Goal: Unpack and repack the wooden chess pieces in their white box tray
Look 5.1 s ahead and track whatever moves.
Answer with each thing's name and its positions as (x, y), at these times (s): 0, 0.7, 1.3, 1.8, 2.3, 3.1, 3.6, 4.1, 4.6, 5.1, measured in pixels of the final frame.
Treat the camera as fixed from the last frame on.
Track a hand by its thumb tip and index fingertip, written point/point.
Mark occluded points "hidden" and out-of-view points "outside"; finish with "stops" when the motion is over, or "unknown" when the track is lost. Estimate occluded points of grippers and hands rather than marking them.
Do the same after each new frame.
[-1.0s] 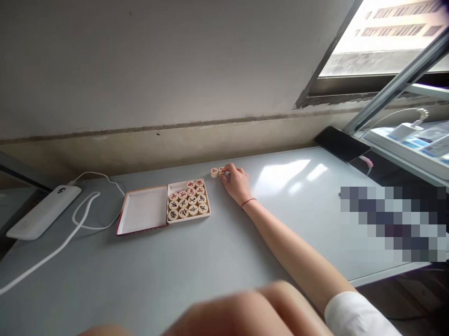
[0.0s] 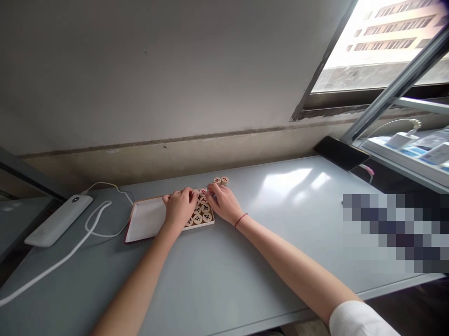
round wooden chess piece, red character: (197, 193) (202, 192) (232, 180) (232, 180) hidden hidden hidden hidden hidden hidden
round wooden chess piece, red character: hidden hidden hidden (206, 197) (232, 180) stops
round wooden chess piece, red character: hidden hidden hidden hidden hidden hidden (200, 194) (201, 199) (236, 181) hidden
left hand: (194, 193)/(193, 196) (198, 196)/(197, 194) (195, 196)/(196, 187) (204, 202)/(205, 193) (201, 202)/(205, 195) (190, 196)/(193, 197) (200, 193)/(198, 197) (199, 199)/(197, 200) (183, 200)/(178, 193) (189, 204)/(186, 194)
right hand: (207, 193)/(206, 191) (212, 193)/(208, 187) (233, 182)/(232, 181) (205, 199)/(203, 192) (234, 181)/(232, 177) (230, 181)/(229, 176) (204, 199)/(203, 197) (206, 203)/(201, 197) (238, 184)/(237, 185) (237, 181)/(231, 171)

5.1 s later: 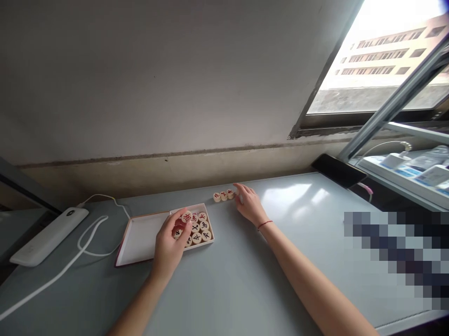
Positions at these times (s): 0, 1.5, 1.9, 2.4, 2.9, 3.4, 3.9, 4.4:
round wooden chess piece, red character: (187, 217) (243, 194) (239, 192) stops
round wooden chess piece, red character: hidden hidden hidden hidden hidden (198, 221) (220, 205) (221, 207)
left hand: (190, 222)/(186, 210) (200, 232)/(204, 222) (197, 230)/(201, 218) (175, 220)/(179, 214) (173, 223)/(175, 225) (198, 226)/(197, 225) (176, 220)/(180, 221) (175, 224)/(179, 225)
right hand: (238, 197)/(232, 186) (244, 197)/(242, 194) (240, 196)/(239, 193) (234, 200)/(231, 196) (202, 232)/(201, 218) (203, 231)/(195, 223) (222, 211)/(219, 209) (223, 210)/(220, 209)

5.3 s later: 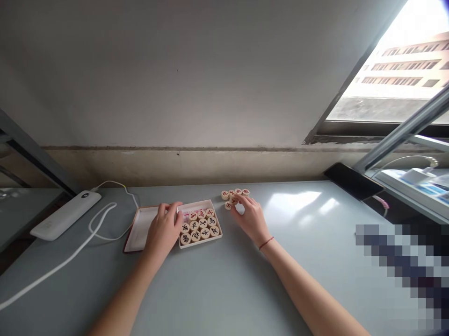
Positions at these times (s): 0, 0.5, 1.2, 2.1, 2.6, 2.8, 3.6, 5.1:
round wooden chess piece, red character: hidden hidden hidden (196, 211) (208, 219) (239, 197) (235, 200) (235, 200)
left hand: (180, 212)/(183, 206) (176, 214)/(181, 210) (192, 216)/(192, 216) (197, 215)/(199, 207) (208, 226)/(211, 215) (192, 215)/(189, 204) (180, 210)/(182, 203) (205, 214)/(203, 204)
right hand: (233, 206)/(230, 198) (231, 208)/(229, 203) (207, 226)/(209, 211) (242, 201)/(240, 201) (210, 225)/(208, 218) (237, 205)/(234, 198) (236, 205)/(236, 201) (248, 204)/(246, 203)

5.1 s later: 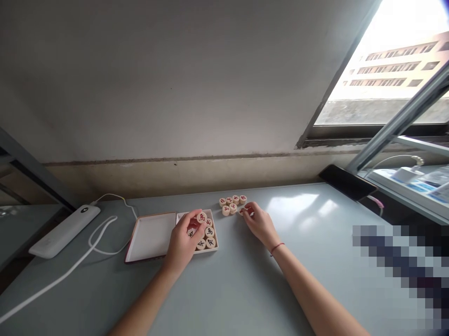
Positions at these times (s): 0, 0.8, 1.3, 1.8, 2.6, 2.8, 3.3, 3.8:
round wooden chess piece, red character: (201, 217) (242, 208) stops
round wooden chess piece, red character: hidden hidden hidden hidden (209, 221) (212, 222) (250, 205) (246, 209)
round wooden chess piece, red character: hidden hidden hidden hidden hidden hidden (202, 217) (213, 226)
left hand: (203, 223)/(201, 213) (209, 231)/(208, 212) (203, 227)/(207, 215) (200, 225)/(204, 219) (209, 224)/(208, 225) (211, 226)/(211, 225) (202, 221)/(202, 215) (212, 232)/(215, 220)
right hand: (246, 210)/(244, 209) (246, 207)/(248, 215) (243, 217)/(246, 214) (242, 211)/(245, 213) (219, 228)/(214, 222) (217, 227)/(213, 222) (248, 206)/(249, 205) (222, 223)/(221, 229)

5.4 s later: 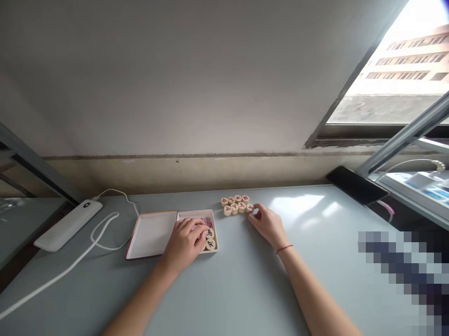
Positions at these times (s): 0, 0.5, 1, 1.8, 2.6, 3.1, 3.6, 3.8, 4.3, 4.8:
round wooden chess piece, black character: hidden hidden hidden hidden (212, 233) (219, 227) (230, 224) stops
left hand: (203, 231)/(209, 230) (202, 229)/(207, 230) (205, 230)/(208, 226) (187, 227)/(188, 235) (187, 233)/(189, 235) (195, 232)/(198, 226) (183, 237)/(189, 241) (184, 238)/(188, 245) (185, 232)/(190, 235) (186, 234)/(187, 239)
right hand: (252, 213)/(252, 211) (251, 212)/(252, 211) (252, 212)/(252, 212) (212, 227)/(211, 228) (210, 232)/(209, 231) (222, 227)/(228, 239) (230, 225)/(240, 233) (231, 228)/(237, 232) (231, 226)/(237, 234) (233, 224)/(243, 235)

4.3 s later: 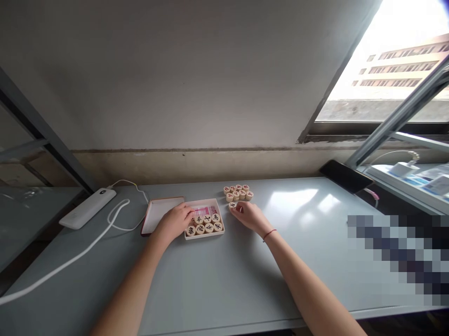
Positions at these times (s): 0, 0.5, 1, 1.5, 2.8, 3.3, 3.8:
round wooden chess piece, black character: hidden hidden (210, 211) (234, 200) stops
left hand: (193, 213)/(196, 217) (194, 215)/(194, 219) (209, 208)/(208, 210) (206, 207)/(208, 208) unknown
right hand: (233, 209)/(238, 216) (235, 206)/(244, 215) (215, 216)/(213, 215) (236, 199)/(239, 209) (235, 208)/(238, 210) (236, 211)/(242, 220) (235, 213)/(241, 222)

